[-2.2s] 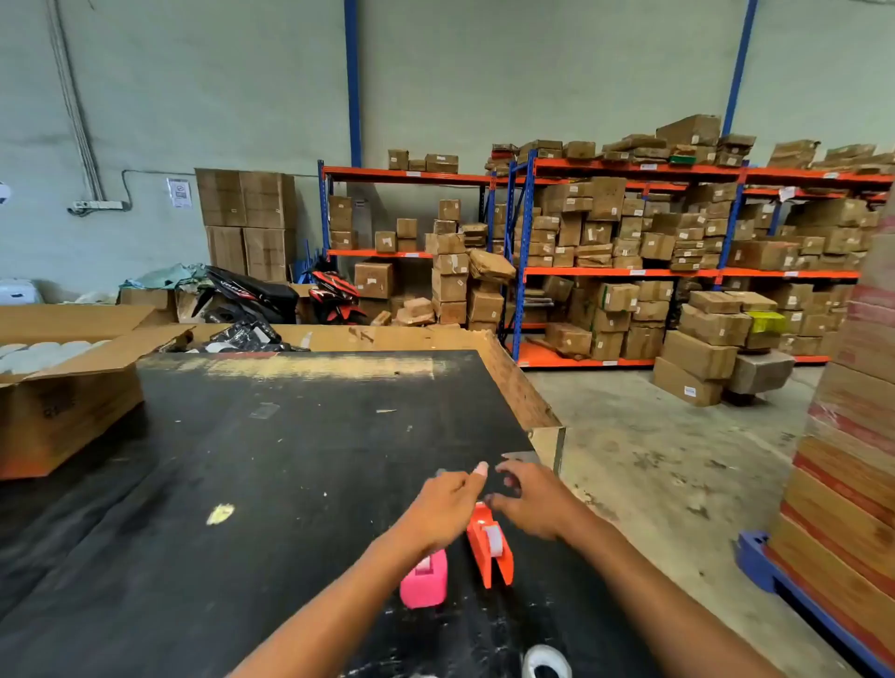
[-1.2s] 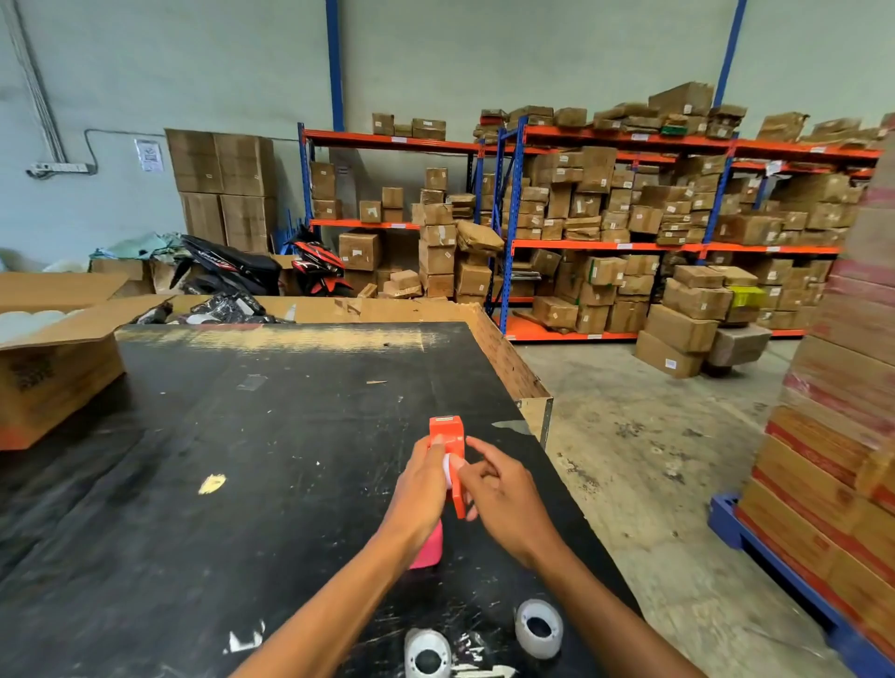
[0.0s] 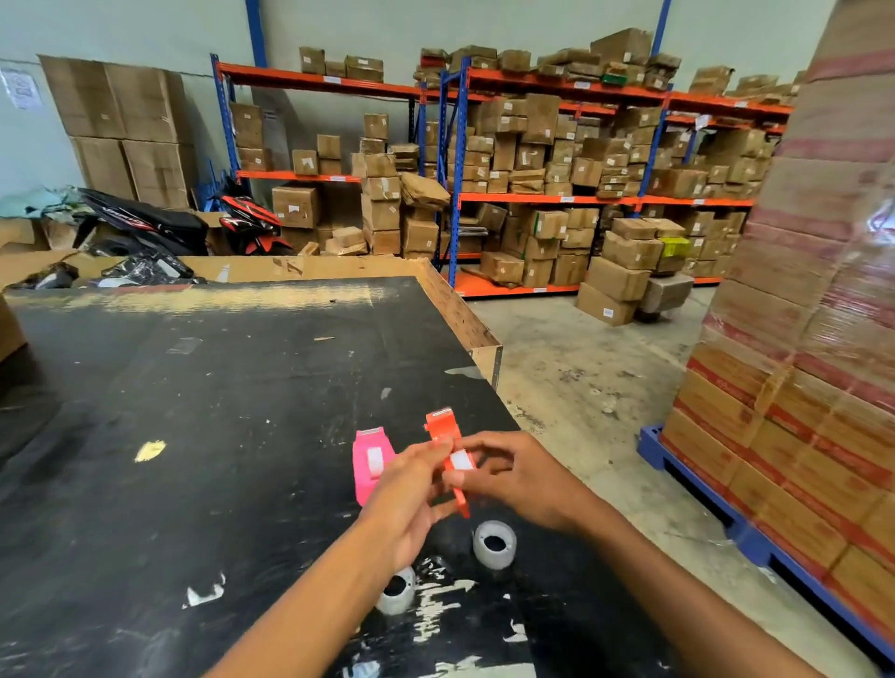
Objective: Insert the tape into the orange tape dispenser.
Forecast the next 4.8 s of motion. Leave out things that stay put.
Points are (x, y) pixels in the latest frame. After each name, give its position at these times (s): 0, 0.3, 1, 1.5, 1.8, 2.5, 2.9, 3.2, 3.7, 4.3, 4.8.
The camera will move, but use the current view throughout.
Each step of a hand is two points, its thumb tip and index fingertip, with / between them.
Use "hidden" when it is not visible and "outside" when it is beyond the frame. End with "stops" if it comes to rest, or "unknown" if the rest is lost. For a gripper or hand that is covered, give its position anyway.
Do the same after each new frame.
orange tape dispenser body: (447, 450) (473, 477) (397, 486) (376, 471) (355, 458) (363, 450) (365, 450) (359, 451) (350, 428) stops
orange dispenser side cover: (441, 437) (439, 437) (439, 437) (439, 437) (445, 451) (398, 446) (399, 444) (395, 442) (383, 424) stops
empty white tape core: (461, 461) (565, 543) (558, 557) stops
clear tape roll: (494, 544) (494, 544) (455, 484) (399, 483) (378, 468) (380, 460) (382, 463) (378, 462) (371, 446) (360, 439) (361, 444)
left hand: (450, 444)/(462, 447) (479, 464)/(481, 460) (398, 468)/(405, 472) (377, 453)/(395, 461) (355, 445)/(375, 446) (363, 436)/(383, 437) (362, 436)/(381, 430) (359, 436)/(375, 414) (350, 418)/(372, 399) (339, 403)/(356, 377) (344, 413)/(345, 371)
right hand: (447, 476)/(439, 455) (547, 563)/(552, 535) (453, 506)/(452, 481) (398, 473)/(389, 458) (445, 436)/(441, 447) (396, 449)/(387, 432) (395, 462)/(388, 429) (394, 466)/(387, 432) (381, 445)/(371, 426) (389, 371)/(370, 359) (372, 358)/(344, 379)

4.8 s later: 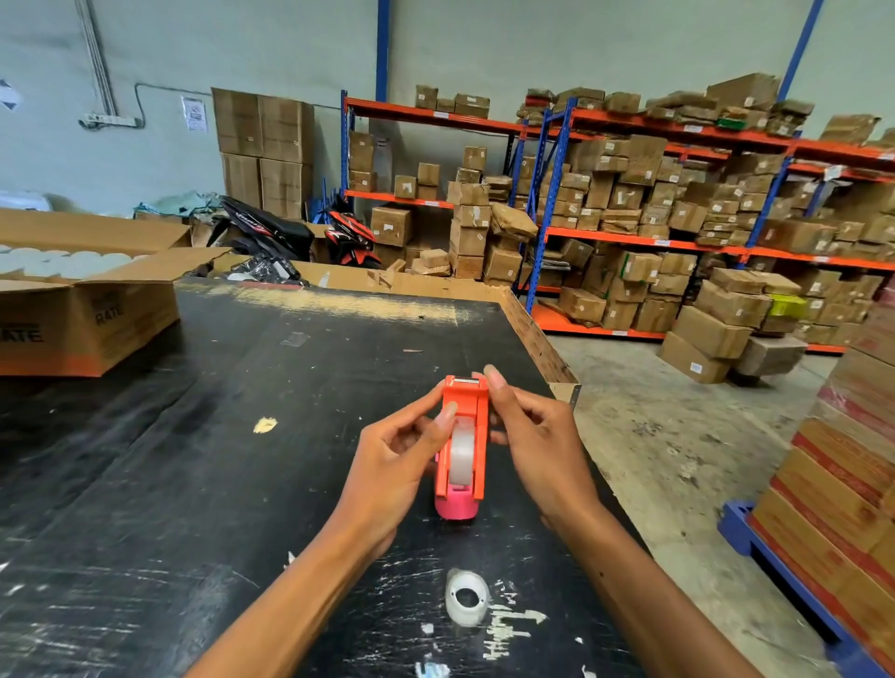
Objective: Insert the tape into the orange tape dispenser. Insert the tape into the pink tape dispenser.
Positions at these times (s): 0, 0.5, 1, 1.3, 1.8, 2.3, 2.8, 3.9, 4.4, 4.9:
orange tape dispenser body: (460, 431) (470, 419) (464, 415) (475, 417) (480, 429) (500, 465) (511, 471) (574, 457) (564, 454) (528, 472)
orange dispenser side cover: (481, 438) (487, 428) (483, 421) (484, 421) (486, 446) (498, 464) (503, 466) (564, 481) (553, 479) (544, 488)
clear tape roll: (461, 452) (468, 440) (465, 433) (466, 431) (469, 449) (478, 472) (482, 485) (557, 477) (544, 470) (539, 471)
left hand: (456, 419)/(455, 382) (457, 407)/(466, 384) (450, 396)/(463, 378) (457, 394)/(455, 374) (461, 404)/(465, 383) (476, 419)/(492, 409) (497, 451)/(493, 405) (535, 444)/(550, 471) (523, 445)/(537, 469) (468, 476)/(460, 431)
right hand: (488, 374)/(459, 389) (496, 371)/(476, 357) (489, 387)/(467, 387) (488, 394)/(477, 385) (469, 426)/(468, 421) (494, 385)/(494, 391) (499, 395)/(502, 403) (552, 461)/(539, 487) (545, 449)/(526, 477) (494, 432)/(486, 434)

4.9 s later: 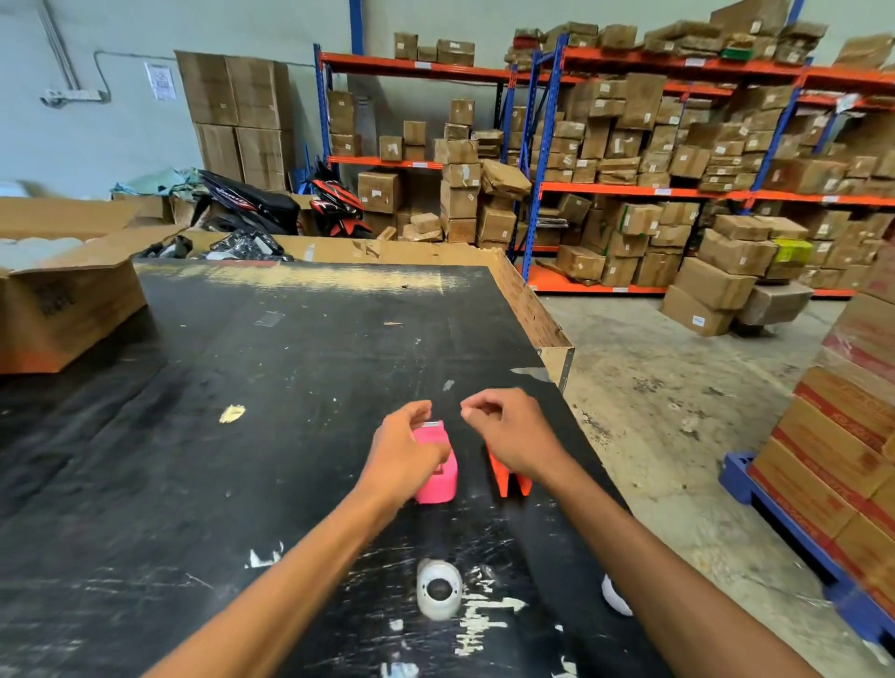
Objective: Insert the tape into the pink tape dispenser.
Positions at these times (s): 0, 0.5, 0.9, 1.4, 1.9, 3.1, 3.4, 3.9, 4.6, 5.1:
empty white tape core: (431, 452) (430, 448) (431, 433) (442, 446) (478, 482) (516, 601) stops
clear tape roll: (439, 589) (439, 589) (439, 589) (439, 589) (439, 589) (423, 518) (425, 504) (422, 484) (431, 458) (441, 420)
left hand: (440, 459)/(433, 411) (444, 492)/(435, 460) (446, 497)/(431, 448) (425, 440)/(441, 457) (434, 484)/(451, 476) (401, 527)/(408, 511) (412, 502)/(420, 491) (412, 488)/(426, 472) (418, 459)/(420, 453) (422, 429)/(423, 411)
right hand: (467, 410)/(459, 413) (422, 440)/(443, 435) (426, 428)/(445, 446) (432, 457)/(435, 451) (466, 506)/(474, 499) (419, 531)/(430, 465) (424, 519)/(437, 464) (425, 491)/(416, 473) (434, 451)/(430, 445) (434, 413)/(440, 404)

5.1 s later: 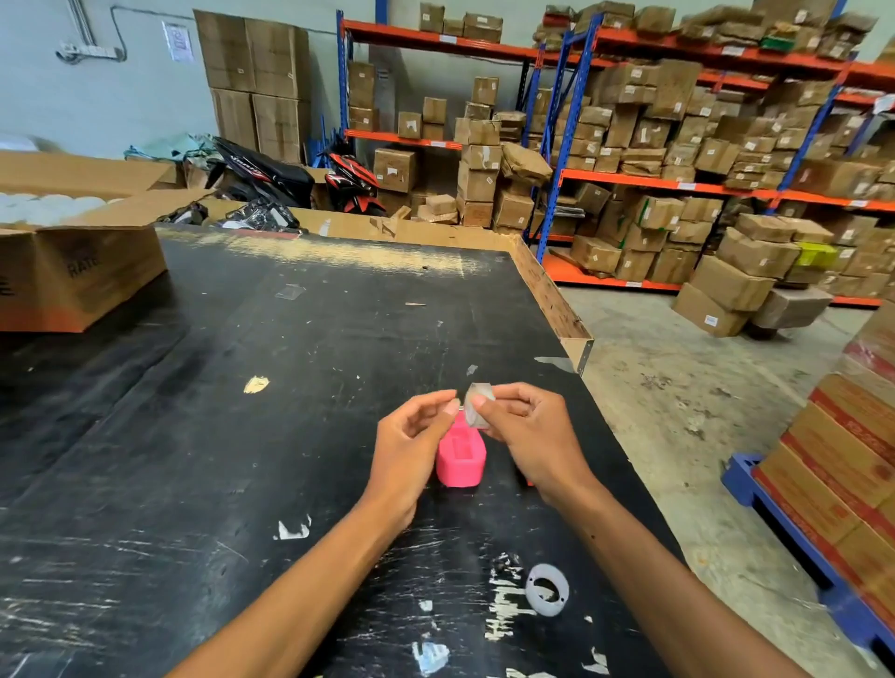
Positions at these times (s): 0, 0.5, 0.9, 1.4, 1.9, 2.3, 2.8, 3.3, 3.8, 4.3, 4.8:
clear tape roll: (478, 405) (461, 431) stops
left hand: (457, 413)/(458, 395) (468, 455)/(469, 427) (467, 459)/(451, 420) (467, 458)/(448, 421) (468, 459)/(450, 421) (468, 457)/(467, 421) (465, 460)/(462, 423) (465, 457)/(463, 420) (472, 453)/(464, 407) (474, 458)/(459, 407) (600, 612)/(584, 538)
right hand: (472, 397)/(476, 389) (447, 424)/(447, 418) (453, 431)/(449, 422) (459, 435)/(458, 409) (457, 422)/(459, 424) (453, 395)/(457, 399) (446, 403)/(449, 405) (451, 403)/(453, 417) (466, 387)/(469, 405) (517, 393)/(512, 404) (647, 617)/(632, 546)

